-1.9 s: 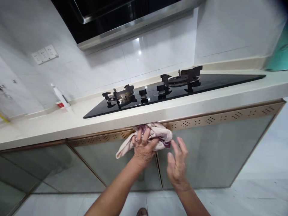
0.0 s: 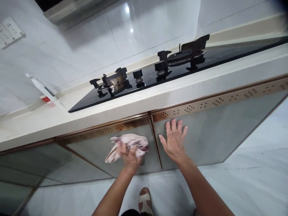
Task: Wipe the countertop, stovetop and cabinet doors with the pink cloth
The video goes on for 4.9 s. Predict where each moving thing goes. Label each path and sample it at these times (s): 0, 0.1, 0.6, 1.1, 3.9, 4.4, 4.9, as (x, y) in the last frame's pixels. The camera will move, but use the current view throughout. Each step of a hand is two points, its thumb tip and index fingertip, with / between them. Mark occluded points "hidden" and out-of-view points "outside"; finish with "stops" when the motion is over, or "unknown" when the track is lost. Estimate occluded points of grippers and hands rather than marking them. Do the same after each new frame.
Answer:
pink cloth with purple patch: (128, 146) (141, 146) (121, 163) hidden (150, 157) (155, 153) (172, 144)
left hand: (139, 151)/(134, 145) (152, 153)/(152, 149) (124, 167)/(127, 163) unknown
right hand: (161, 136)/(167, 122) (161, 135)/(167, 122) (160, 136)/(167, 122) (160, 136)/(167, 122) (161, 136)/(168, 122) (161, 145)/(160, 130) (176, 140)/(183, 130)

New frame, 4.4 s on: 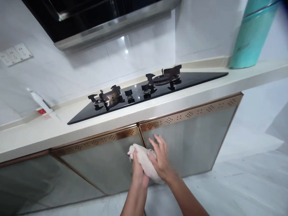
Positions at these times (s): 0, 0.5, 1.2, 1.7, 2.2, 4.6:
pink cloth with purple patch: (145, 161) (159, 152) (140, 140) (121, 117) (229, 88) (124, 123)
right hand: (149, 153)/(148, 139) (161, 148)/(167, 139) (138, 137)/(134, 125) (114, 118)/(118, 111) (229, 69)/(227, 80) (108, 107)/(110, 107)

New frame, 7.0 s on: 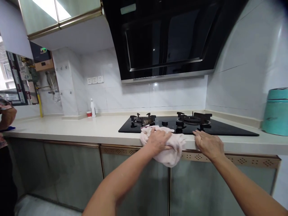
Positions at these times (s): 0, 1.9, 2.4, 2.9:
pink cloth with purple patch: (164, 146) (157, 135) (126, 129) hidden
left hand: (172, 148)/(170, 134) (164, 132)/(162, 128) (131, 125)/(127, 127) unknown

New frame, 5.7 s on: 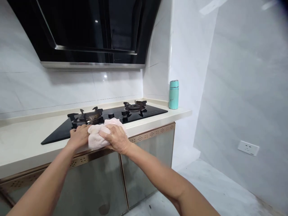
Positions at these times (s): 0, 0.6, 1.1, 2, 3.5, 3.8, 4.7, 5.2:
pink cloth with purple patch: (103, 134) (168, 114) (141, 121) (168, 116) (139, 122) (116, 127) (143, 116) (119, 115)
right hand: (102, 146)/(98, 133) (166, 112)/(169, 109) (129, 130)/(133, 119) (161, 113)/(166, 111) (129, 119)/(133, 116) (104, 126)/(109, 123) (136, 114)/(139, 114) (116, 113)/(119, 114)

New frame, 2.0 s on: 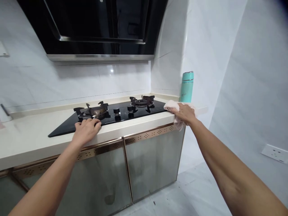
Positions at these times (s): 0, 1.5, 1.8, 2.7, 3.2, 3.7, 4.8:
pink cloth with purple patch: (179, 112) (146, 117) (121, 122) (150, 111) (125, 109) (97, 115) (107, 122)
left hand: (100, 123)/(100, 124) (98, 123)/(98, 126) (95, 121)/(96, 121) (99, 122)/(99, 122) (98, 122)/(99, 122) (103, 123)/(95, 114) (115, 118)/(112, 117)
right hand: (170, 108)/(176, 106) (135, 114)/(139, 111) (109, 120)/(113, 118) (142, 109)/(146, 109) (121, 107)/(124, 109) (98, 120)/(99, 122) (128, 117)/(129, 120)

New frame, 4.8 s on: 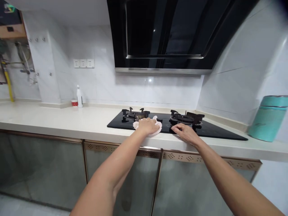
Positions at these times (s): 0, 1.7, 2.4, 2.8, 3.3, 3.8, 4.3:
pink cloth with purple patch: (149, 127) (100, 129) (145, 133) (152, 135) (128, 131) (172, 135) (165, 137)
left hand: (159, 126)/(155, 123) (103, 127)/(105, 127) (155, 138)/(150, 135) (158, 139)/(154, 135) (135, 132)/(131, 131) (185, 137)/(179, 125) (149, 133)/(145, 128)

